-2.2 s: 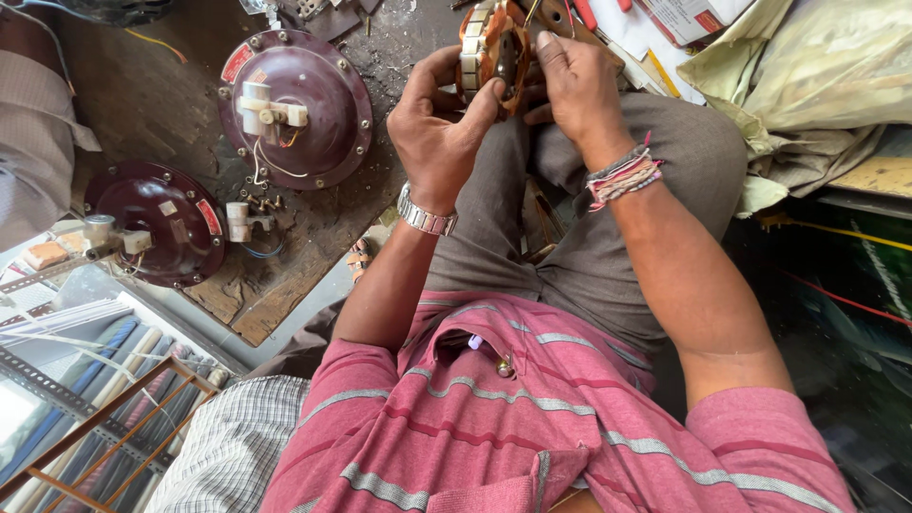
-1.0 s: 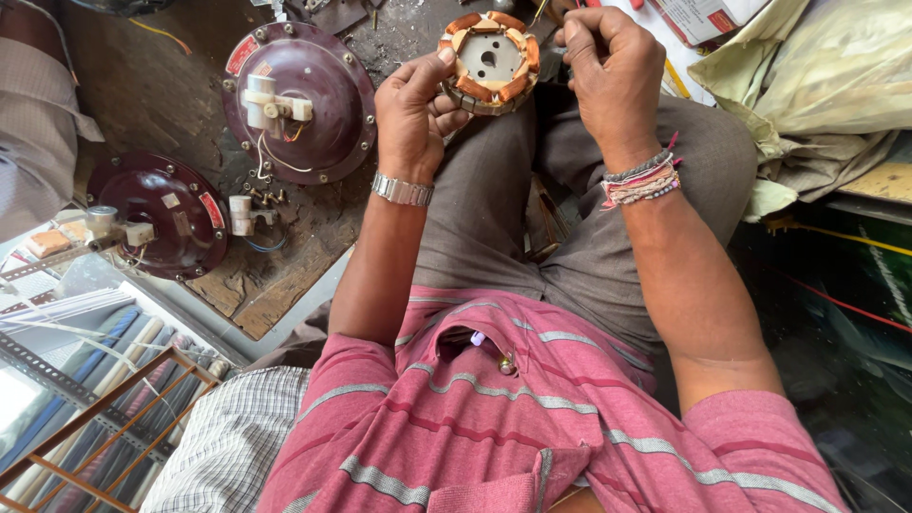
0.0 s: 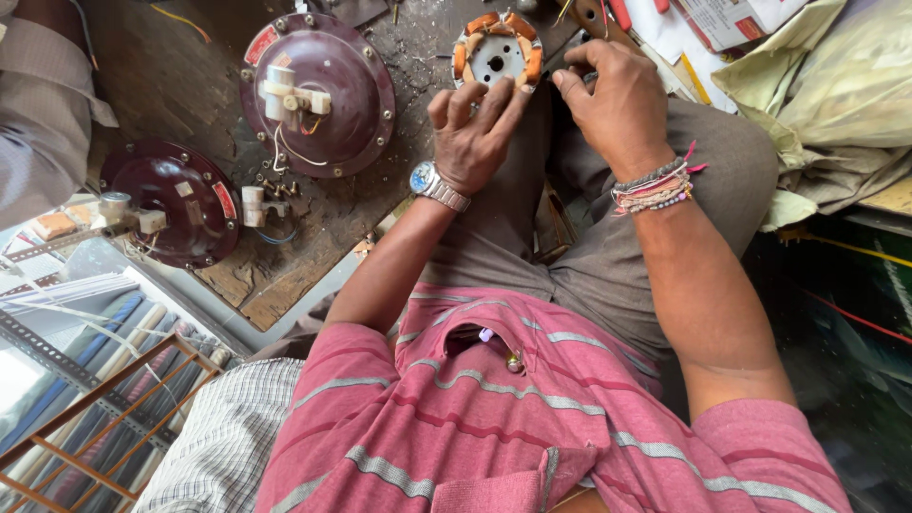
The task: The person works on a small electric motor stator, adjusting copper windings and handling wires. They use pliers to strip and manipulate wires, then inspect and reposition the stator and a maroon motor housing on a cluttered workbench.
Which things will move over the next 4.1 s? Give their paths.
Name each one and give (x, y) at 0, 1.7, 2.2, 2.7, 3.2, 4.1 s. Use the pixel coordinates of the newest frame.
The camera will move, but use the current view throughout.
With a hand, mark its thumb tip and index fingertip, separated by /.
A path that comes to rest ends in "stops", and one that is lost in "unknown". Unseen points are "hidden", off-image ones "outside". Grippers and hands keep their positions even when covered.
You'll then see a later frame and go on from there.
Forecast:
right hand: (558, 74)/(572, 63) (546, 86)/(559, 73) (540, 93)/(555, 78) (541, 94)/(556, 82) (542, 97)/(555, 85) (549, 109)/(561, 93)

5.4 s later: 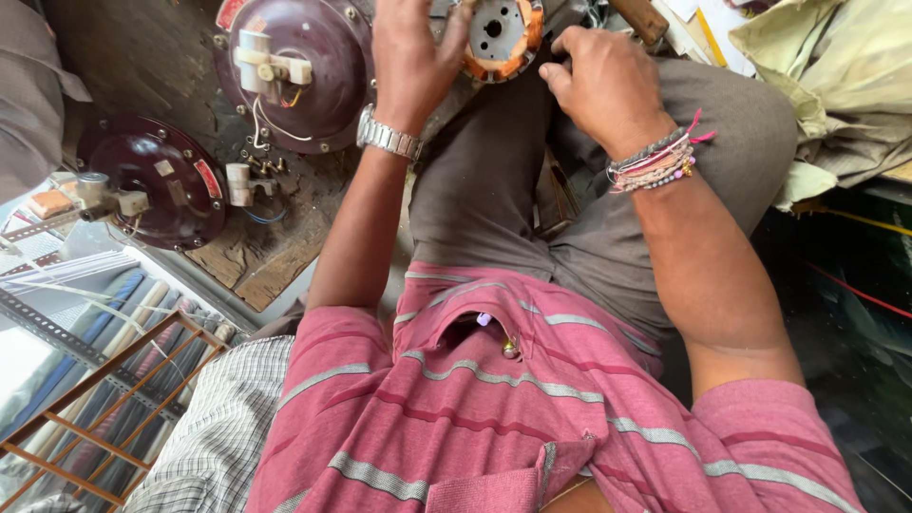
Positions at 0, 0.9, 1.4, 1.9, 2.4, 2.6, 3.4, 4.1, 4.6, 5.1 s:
copper-wound motor stator: (497, 34) (494, 29) (523, 26) (515, 51) (494, 20) (506, 21) (513, 25) (509, 38) (511, 44) (512, 46)
right hand: (542, 69)/(560, 50) (527, 73)/(548, 50) (527, 42)/(545, 4) (528, 41)/outside (559, 9)/(556, 14) (537, 27)/(536, 33) (541, 23)/(538, 30) (545, 27)/(550, 18) (544, 47)/(546, 30) (547, 49)/(547, 19)

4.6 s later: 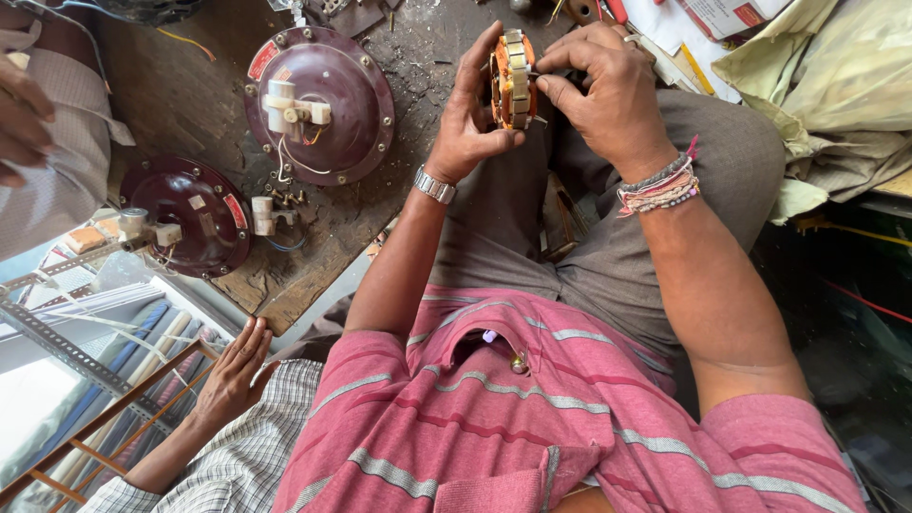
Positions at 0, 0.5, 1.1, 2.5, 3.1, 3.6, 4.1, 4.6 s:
left hand: (524, 138)/(494, 21) (524, 138)/(498, 20) (528, 137)/(502, 24) (532, 135)/(505, 22) (544, 124)/(463, 21) (542, 126)/(471, 23) (537, 110)/(480, 34) (467, 24)/(551, 45)
right hand: (546, 81)/(546, 66) (549, 83)/(548, 56) (551, 70)/(558, 66) (547, 68)/(555, 64) (565, 61)/(563, 52) (564, 59)/(562, 49) (572, 51)/(569, 43) (603, 29)/(602, 17)

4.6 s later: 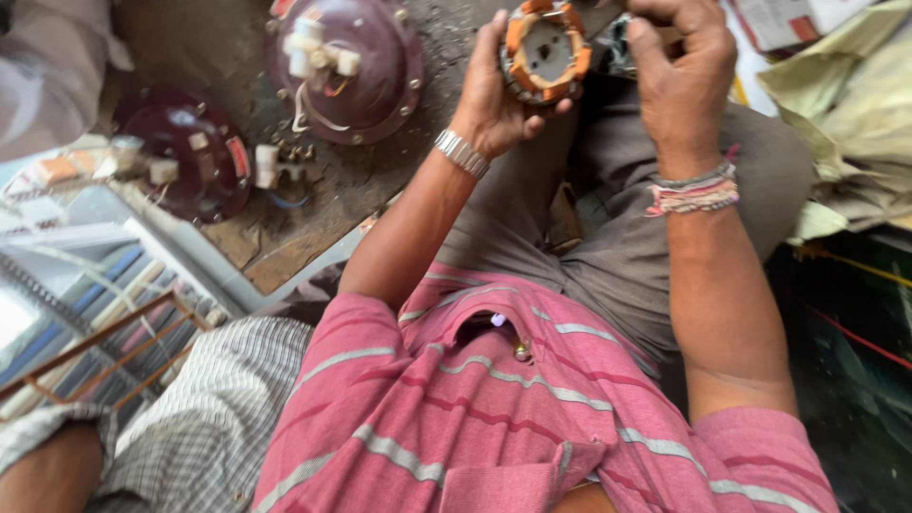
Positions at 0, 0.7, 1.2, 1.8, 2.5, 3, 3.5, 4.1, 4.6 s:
copper-wound motor stator: (544, 51) (522, 38) stops
large maroon motor housing: (345, 67) (359, 65) (374, 88) (524, 111) (491, 60) (468, 57) (562, 199) (540, 166) (635, 181)
left hand: outside/(580, 33) (375, 55)/(323, 8) (383, 101)/(353, 52) (513, 143)/(525, 55) (434, 106)/outside (420, 82)/outside (461, 164)/(453, 55) (482, 55)/(461, 6) (451, 28)/outside
right hand: (637, 25)/(639, 12) (611, 48)/(612, 35) (484, 119)/(470, 105) (546, 84)/(509, 61) (546, 268)/(536, 255) (541, 264)/(531, 255) (545, 206)/(474, 124) (521, 177)/(493, 125) (451, 188)/(441, 156)

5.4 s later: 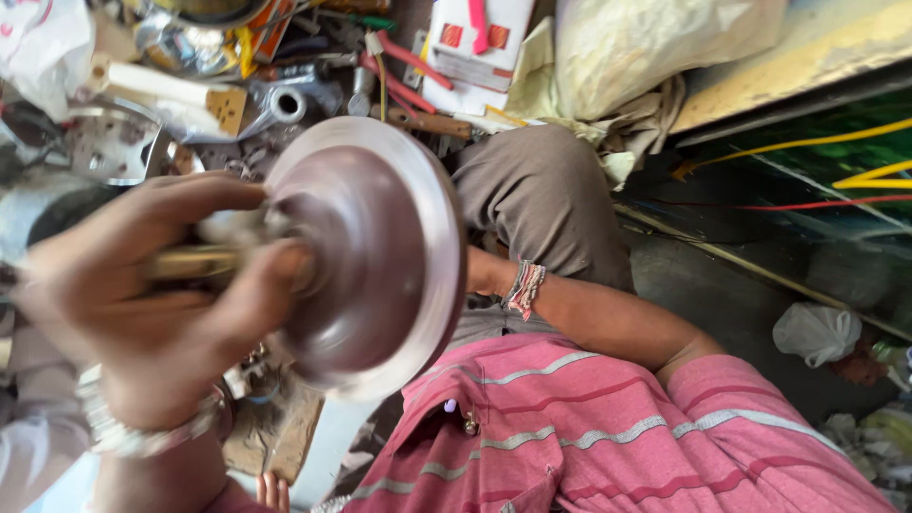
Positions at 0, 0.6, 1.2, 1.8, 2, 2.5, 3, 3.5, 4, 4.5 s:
large maroon motor housing: hidden (412, 274) (213, 287) (198, 291) stops
dark maroon motor housing: (192, 412) (192, 412) (192, 412) (207, 401) (204, 401) (201, 405) (260, 395) (364, 262) (342, 280) (278, 316)
left hand: (299, 241)/(253, 197) (428, 261)/(395, 249) (222, 258)/(183, 281) (203, 390)/(150, 404) (195, 389)/(142, 403) (202, 411)/(159, 421) (230, 437)/(188, 426) (293, 266)/(270, 239) (265, 292)/(216, 240) (176, 367)/(127, 295)
right hand: (414, 279)/(395, 251) (495, 194)/(442, 222) (473, 272)/(457, 264) (465, 287)/(450, 279) (464, 281)/(449, 274) (455, 289)/(441, 283) (406, 323)/(342, 309) (440, 260)/(349, 216) (421, 321)/(420, 333) (401, 285)/(398, 297)

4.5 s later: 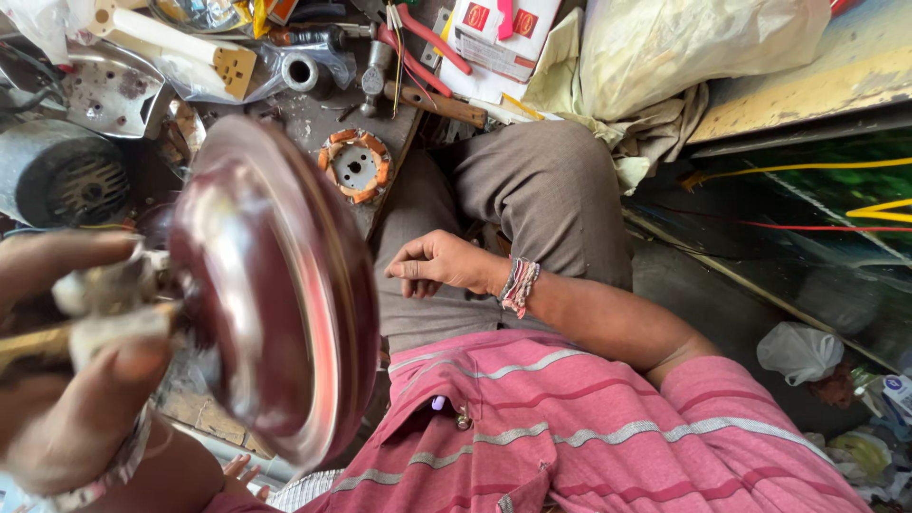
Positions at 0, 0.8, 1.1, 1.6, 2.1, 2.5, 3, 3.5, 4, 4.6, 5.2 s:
dark maroon motor housing: (274, 292) (136, 386) (194, 382) (166, 401) (202, 369) (188, 352) (185, 347) (165, 359) (145, 356) stops
pale green cloth: (570, 97) (570, 97) (570, 97) (570, 97) (570, 97) (570, 97) (570, 97) (570, 97) (570, 97) (629, 111) (668, 135)
left hand: (163, 333)/(117, 254) (155, 357)/(107, 311) (156, 376)/(103, 344) (140, 416)/(113, 427) (174, 360)/(154, 375) (166, 338)/(135, 352) (162, 339)/(126, 348) (151, 354)/(79, 360) (268, 440)/(250, 419) (250, 501)/(235, 462) (295, 216)/(392, 143)
right hand: (396, 267)/(392, 279) (390, 274)/(385, 280) (398, 272)/(392, 277) (454, 261)/(443, 263) (469, 251)/(458, 251) (470, 249)/(459, 250) (459, 258)/(449, 259) (429, 275)/(422, 268) (567, 152)/(566, 142) (637, 138)/(619, 112) (689, 141)/(703, 111)

